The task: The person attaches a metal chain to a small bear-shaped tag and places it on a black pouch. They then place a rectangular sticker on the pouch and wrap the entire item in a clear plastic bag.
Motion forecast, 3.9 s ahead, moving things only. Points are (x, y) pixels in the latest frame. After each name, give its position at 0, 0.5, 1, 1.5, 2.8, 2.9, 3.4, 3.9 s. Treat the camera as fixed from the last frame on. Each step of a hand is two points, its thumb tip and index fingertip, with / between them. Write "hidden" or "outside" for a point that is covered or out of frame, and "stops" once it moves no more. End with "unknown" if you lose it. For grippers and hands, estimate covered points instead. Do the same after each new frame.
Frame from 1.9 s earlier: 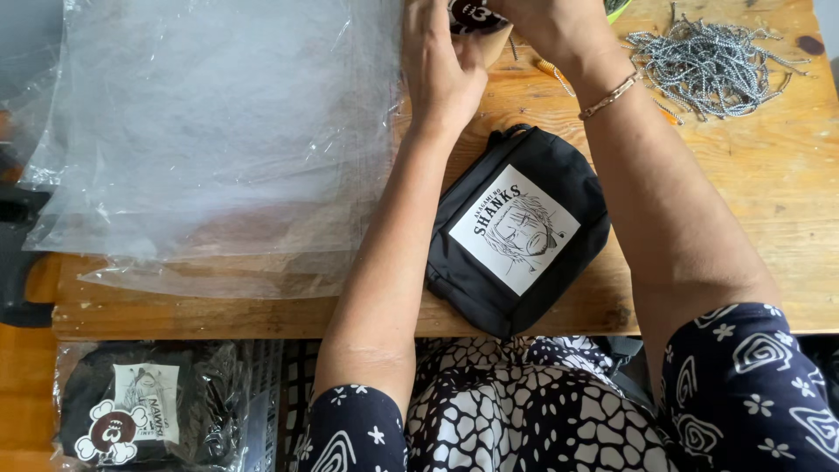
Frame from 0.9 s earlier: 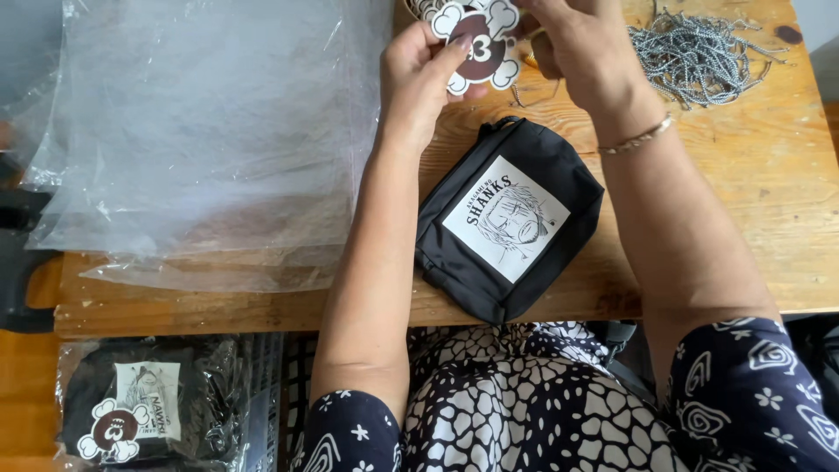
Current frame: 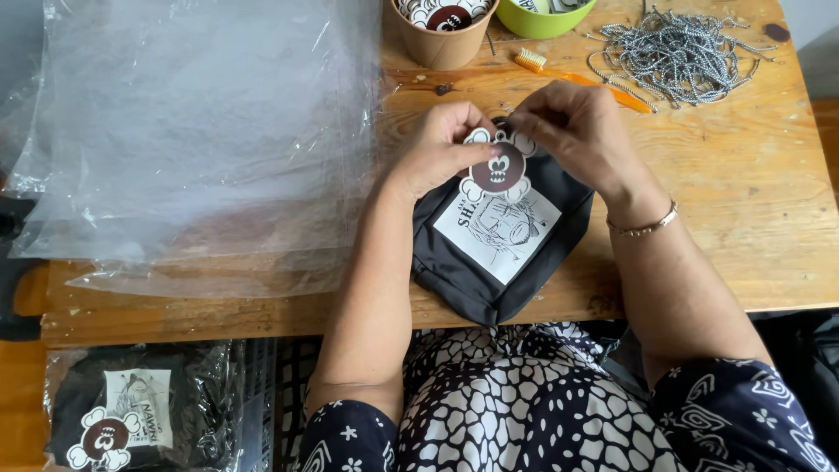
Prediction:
brown and white skull-and-crossbones tag: (498, 165) (492, 117) (508, 111) (508, 134) (507, 137) (508, 138) (512, 135) (518, 135)
left hand: (502, 151)/(493, 134) (486, 110)/(488, 98) (503, 114)/(505, 99) (498, 118)/(507, 107) (501, 108)/(503, 111) (505, 110)/(505, 113) (512, 116)/(512, 113) (514, 117)/(514, 108)
right hand: (513, 120)/(515, 120) (515, 114)/(508, 98) (521, 106)/(514, 94) (512, 119)/(517, 115) (513, 119)/(521, 115) (515, 116)/(520, 114) (521, 109)/(528, 116) (515, 111)/(528, 116)

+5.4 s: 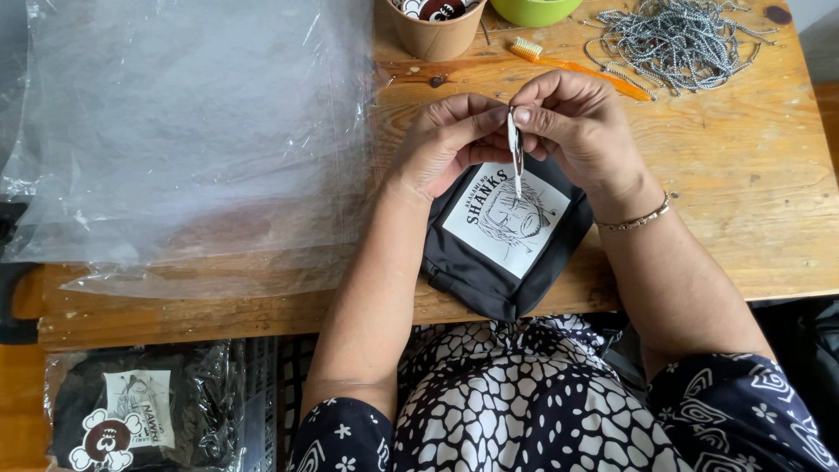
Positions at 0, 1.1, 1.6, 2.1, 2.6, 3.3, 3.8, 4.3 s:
brown and white skull-and-crossbones tag: (516, 148) (525, 151) (492, 152) (485, 158) (505, 173) (505, 171) (584, 203) (563, 230)
thin silver braided cord: (511, 108) (507, 109) (481, 77) (555, 140) (547, 97) (506, 120) (550, 156) (502, 207)
left hand: (501, 115)/(514, 115) (501, 117)/(506, 124) (452, 79)/(461, 83) (466, 87)/(458, 82) (478, 96)/(468, 84) (496, 95)/(478, 88) (506, 134)/(483, 120) (484, 139)/(491, 120)
right hand: (516, 114)/(520, 107) (521, 117)/(516, 107) (495, 136)/(495, 119) (557, 134)/(525, 121) (573, 66)/(569, 79) (484, 127)/(483, 113) (543, 164)/(543, 171) (496, 209)/(497, 212)

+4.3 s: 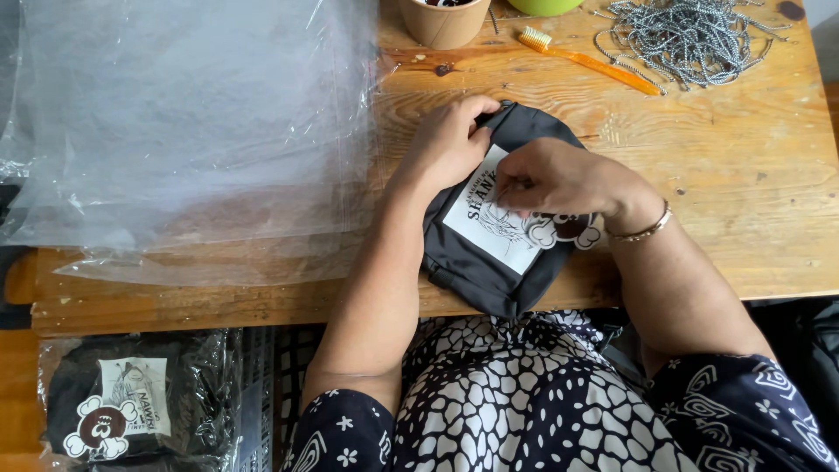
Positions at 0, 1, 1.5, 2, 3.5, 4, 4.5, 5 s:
brown and white skull-and-crossbones tag: (568, 224) (521, 195) (518, 193) (515, 191) (517, 183) (519, 188) (518, 190) (523, 186)
thin silver braided cord: (506, 199) (490, 120) (487, 123) (487, 120) (491, 109) (493, 102) stops
left hand: (489, 130)/(497, 110) (468, 135)/(475, 128) (465, 140)/(467, 131) (460, 134)/(464, 122) (460, 111)/(465, 115) (466, 119)/(468, 129) (470, 117)/(469, 123) (470, 117)/(486, 115)
right hand: (500, 201)/(500, 205) (493, 130)/(494, 129) (488, 129)/(490, 130) (490, 123)/(497, 134) (488, 115)/(494, 119) (485, 115)/(491, 121) (484, 113)/(485, 114) (485, 109)/(482, 104)

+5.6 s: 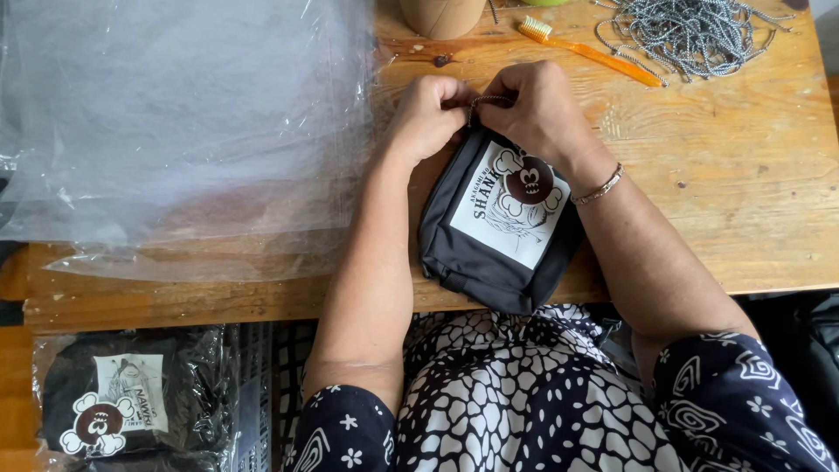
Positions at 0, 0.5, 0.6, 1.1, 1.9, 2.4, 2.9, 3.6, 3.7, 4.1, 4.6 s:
left hand: (469, 114)/(484, 105) (475, 113)/(483, 116) (475, 113)/(483, 116) (474, 110)/(486, 114) (481, 97)/(477, 114) (474, 105)/(480, 109) (477, 112)/(484, 108) (483, 114)/(492, 108) (483, 115)/(492, 109) (481, 113)/(492, 108) (483, 105)/(486, 110)
right hand: (484, 109)/(491, 116) (497, 117)/(502, 119) (497, 117)/(506, 121) (490, 109)/(502, 112) (493, 101)/(496, 100) (493, 107)/(493, 103) (500, 105)/(509, 106) (505, 109)/(508, 109) (506, 109)/(506, 108) (505, 108)/(503, 109) (496, 105)/(498, 104)

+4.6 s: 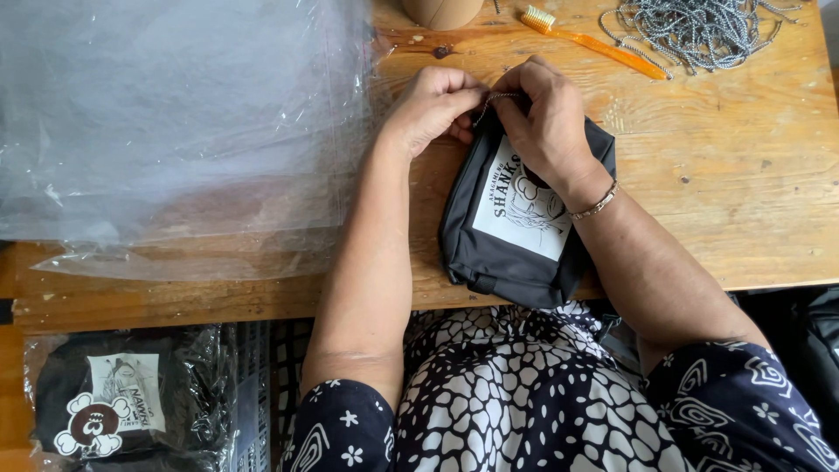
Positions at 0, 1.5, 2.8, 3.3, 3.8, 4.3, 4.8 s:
brown and white skull-and-crossbones tag: (537, 176) (543, 172) (546, 173) (548, 175) (540, 172) (547, 169) (558, 169)
thin silver braided cord: (496, 96) (493, 101) (497, 101) (500, 101) (506, 91) (508, 93) (516, 85)
left hand: (486, 99)/(489, 103) (481, 106)/(478, 110) (477, 115)/(489, 116) (483, 106)/(491, 112) (494, 100)/(493, 88) stops
right hand: (500, 98)/(501, 97) (494, 107)/(496, 100) (501, 109)/(502, 103) (505, 105)/(511, 108) (511, 100)/(502, 91) (508, 100)/(509, 99) (518, 92)/(520, 95)

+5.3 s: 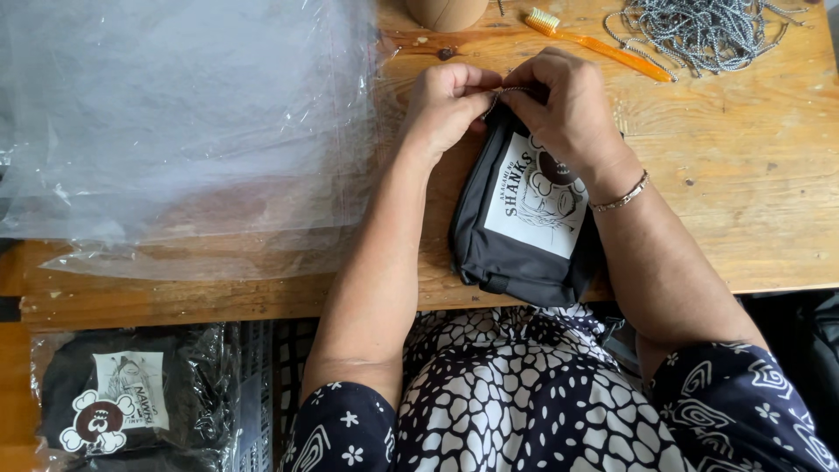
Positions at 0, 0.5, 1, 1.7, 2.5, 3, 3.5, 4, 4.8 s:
thin silver braided cord: (507, 89) (508, 94) (509, 98) (511, 92) (506, 97) (505, 98) (504, 93) (497, 96) (492, 106)
left hand: (493, 96)/(503, 82) (499, 103)/(502, 88) (496, 107)/(505, 92) (497, 97)/(502, 80) (496, 94)/(500, 82) (494, 100)/(500, 89) (497, 105)/(500, 87) (490, 95)/(491, 79) (477, 106)/(476, 85)
right hand: (507, 95)/(507, 87) (514, 96)/(512, 98) (515, 108)/(510, 104) (506, 100)/(511, 100) (505, 102)/(504, 101) (499, 107)/(505, 100) (507, 98)/(507, 99) (497, 98)/(501, 98) (491, 113)/(496, 103)

